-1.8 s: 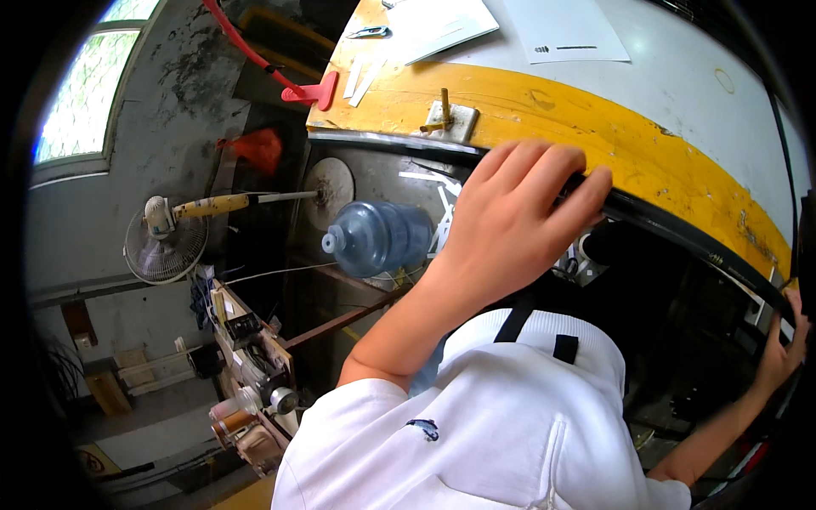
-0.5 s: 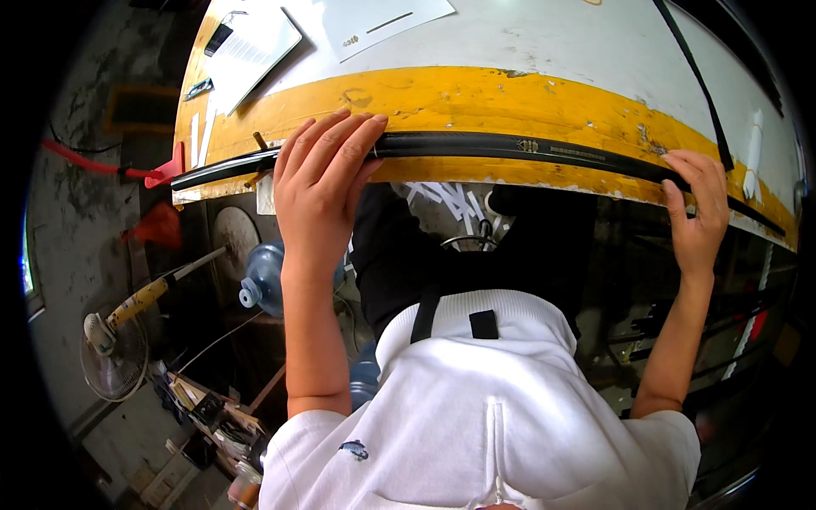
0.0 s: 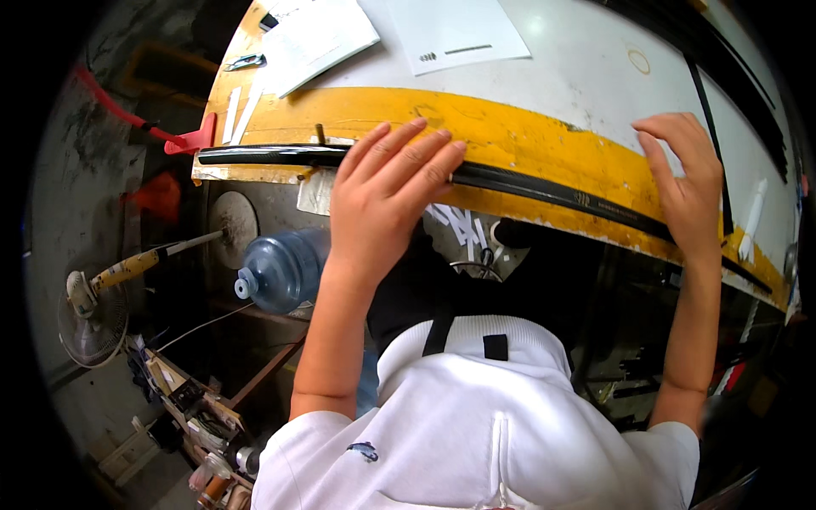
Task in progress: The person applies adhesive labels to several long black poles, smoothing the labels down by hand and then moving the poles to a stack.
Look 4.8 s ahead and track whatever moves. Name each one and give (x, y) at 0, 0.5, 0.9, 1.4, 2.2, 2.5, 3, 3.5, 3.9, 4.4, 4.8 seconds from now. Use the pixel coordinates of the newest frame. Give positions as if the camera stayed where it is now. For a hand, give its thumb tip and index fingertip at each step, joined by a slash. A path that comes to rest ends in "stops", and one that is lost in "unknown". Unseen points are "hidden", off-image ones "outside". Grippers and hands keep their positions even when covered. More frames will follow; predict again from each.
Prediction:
long black pole: (542, 190) (473, 169) (265, 187) stops
white backing sheet: (456, 31) (456, 31) (446, 32) (453, 151) (424, 259) (395, 248) (379, 243) (336, 275) (337, 254) (238, 296) (172, 417)
clear label strip with gold lettering: (460, 51) (460, 51) (459, 59) (554, 275) (509, 350) (461, 335) (432, 345) (400, 366) (420, 352) (396, 342) (364, 344)
left hand: (443, 181)/(461, 143) (443, 215)/(443, 178) (446, 231)/(452, 205) (408, 283)/(484, 167) (433, 313)/(512, 241) (402, 272)/(459, 228) (382, 279)/(412, 240) (340, 306)/(352, 278) (328, 287)/(329, 271) (237, 328)/(242, 321) (183, 438)/(188, 435)
right hand: (644, 138)/(644, 130) (505, 51)/(540, 17) (511, 40)/(520, 22) (668, 140)/(652, 115) (610, 248)/(618, 240) (547, 300)/(549, 310) (520, 320)/(513, 313) (503, 305)/(494, 304) (527, 281)/(518, 278) (469, 263)/(466, 255) (401, 268)/(402, 260)

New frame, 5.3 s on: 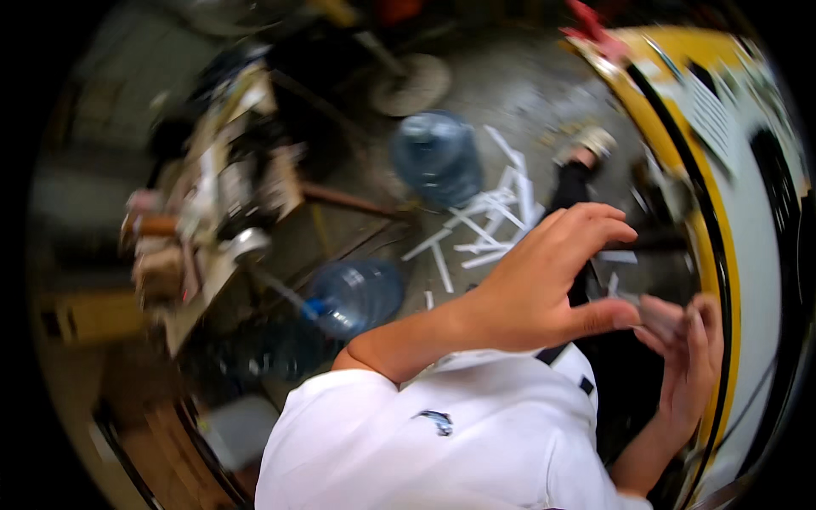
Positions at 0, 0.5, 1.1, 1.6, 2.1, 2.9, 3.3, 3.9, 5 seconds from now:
clear label strip with gold lettering: (648, 312) (689, 383) (703, 403) (723, 379) (719, 375) stops
left hand: (617, 312)/(623, 224) (674, 354)/(669, 345) (699, 376)/(695, 371) (730, 351)/(721, 347) (719, 352)/(717, 348) stops
right hand: (699, 313)/(692, 306) (723, 420)/(717, 413) (712, 437)/(712, 435) (717, 409)/(731, 417) (712, 405)/(729, 407) (710, 405)/(731, 404) (708, 406)/(730, 403) (705, 407)/(729, 404) (705, 409)/(721, 405)

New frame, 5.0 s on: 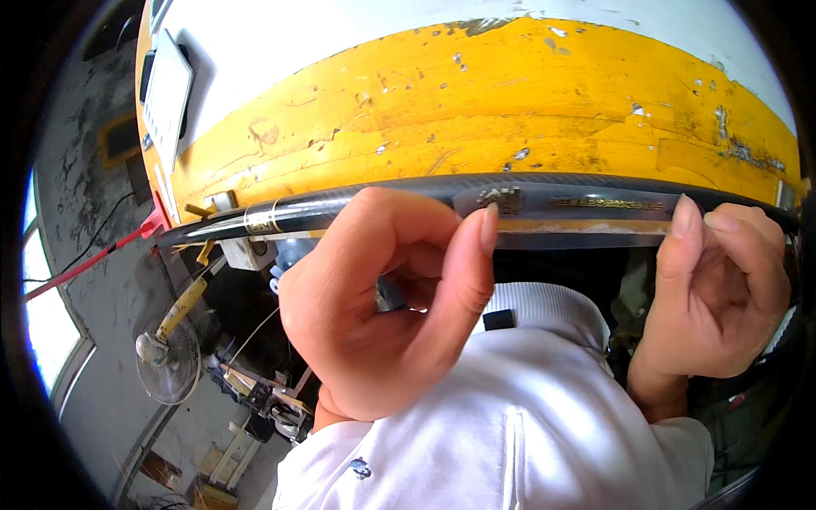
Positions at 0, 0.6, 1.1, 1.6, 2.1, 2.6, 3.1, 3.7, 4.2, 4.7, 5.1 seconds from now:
long black pole: (465, 189) (465, 189) (465, 189) (465, 189) (465, 189) (465, 189) (454, 194) (456, 191) (496, 177) (724, 240) (717, 268)
clear label strip with gold lettering: (574, 215) (578, 213) (579, 212) (577, 216) (615, 211) (569, 209) (608, 197) (598, 190) (571, 182) (657, 286) (639, 314)
left hand: (491, 211)/(456, 250) (488, 220)/(459, 245) (487, 216)/(456, 249) (489, 215)/(456, 252) (486, 204)/(453, 247) (472, 211)/(444, 250) (346, 219)/(357, 183) (355, 217)/(366, 185) (348, 222)/(357, 176) (521, 387)/(520, 351) (521, 399)/(523, 370)
right hand: (683, 227)/(713, 211) (690, 219)/(716, 201) (692, 218)/(712, 200) (692, 219)/(703, 206) (615, 256)/(588, 188) (659, 257)/(690, 190) (584, 253)/(563, 166) (559, 246)/(522, 154) (716, 222)/(741, 171) (746, 397)/(783, 294) (750, 398)/(768, 313)

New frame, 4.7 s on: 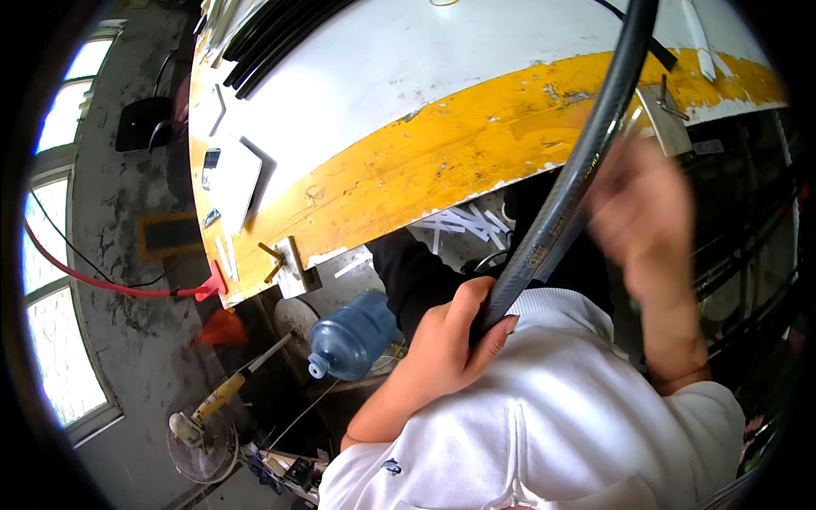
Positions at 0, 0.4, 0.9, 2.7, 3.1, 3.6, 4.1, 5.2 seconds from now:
long black pole: (589, 147) (605, 168) (602, 169) (773, 222) hidden hidden hidden hidden
long black pole: hidden hidden hidden hidden hidden hidden outside (415, 185)
clear label strip with gold lettering: (567, 204) (574, 234) (580, 218) hidden hidden hidden hidden hidden
left hand: (511, 323)/(496, 287) (521, 343)/(509, 311) (526, 335)/(513, 300) (517, 283)/(531, 251) (591, 318)/(611, 285) unknown
right hand: (627, 176)/(615, 123) (596, 159)/(590, 132) (525, 255)/(538, 238) (745, 227)/(752, 240) (745, 225)/(742, 232) (701, 55)/(699, 37) outside (606, 119)/(585, 91)

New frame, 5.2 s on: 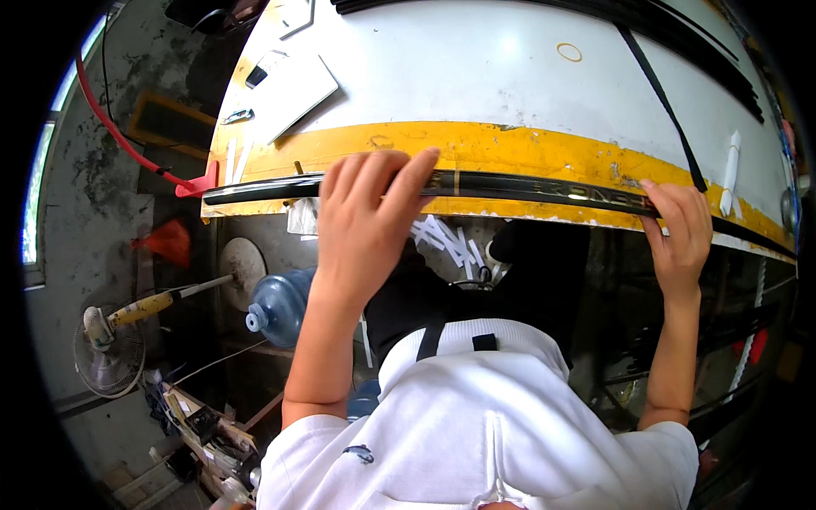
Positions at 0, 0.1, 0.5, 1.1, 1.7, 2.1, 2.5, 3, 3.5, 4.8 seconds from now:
long black pole: (523, 187) (516, 190) (483, 188) (604, 226) (598, 242) (611, 236) (617, 222) (607, 233) (610, 235) (461, 188)
left hand: (425, 195)/(436, 145) (404, 197)/(415, 150) (390, 204)/(391, 167) (431, 318)/(422, 282) (449, 342)/(439, 312) (452, 340)/(441, 311) (449, 335)/(442, 308) (450, 339)/(443, 309) (451, 332)/(436, 301) (373, 196)/(376, 167)
right hand: (647, 209)/(649, 184) (641, 209)/(646, 186) (625, 200)/(624, 179) (704, 188)/(701, 154) unknown

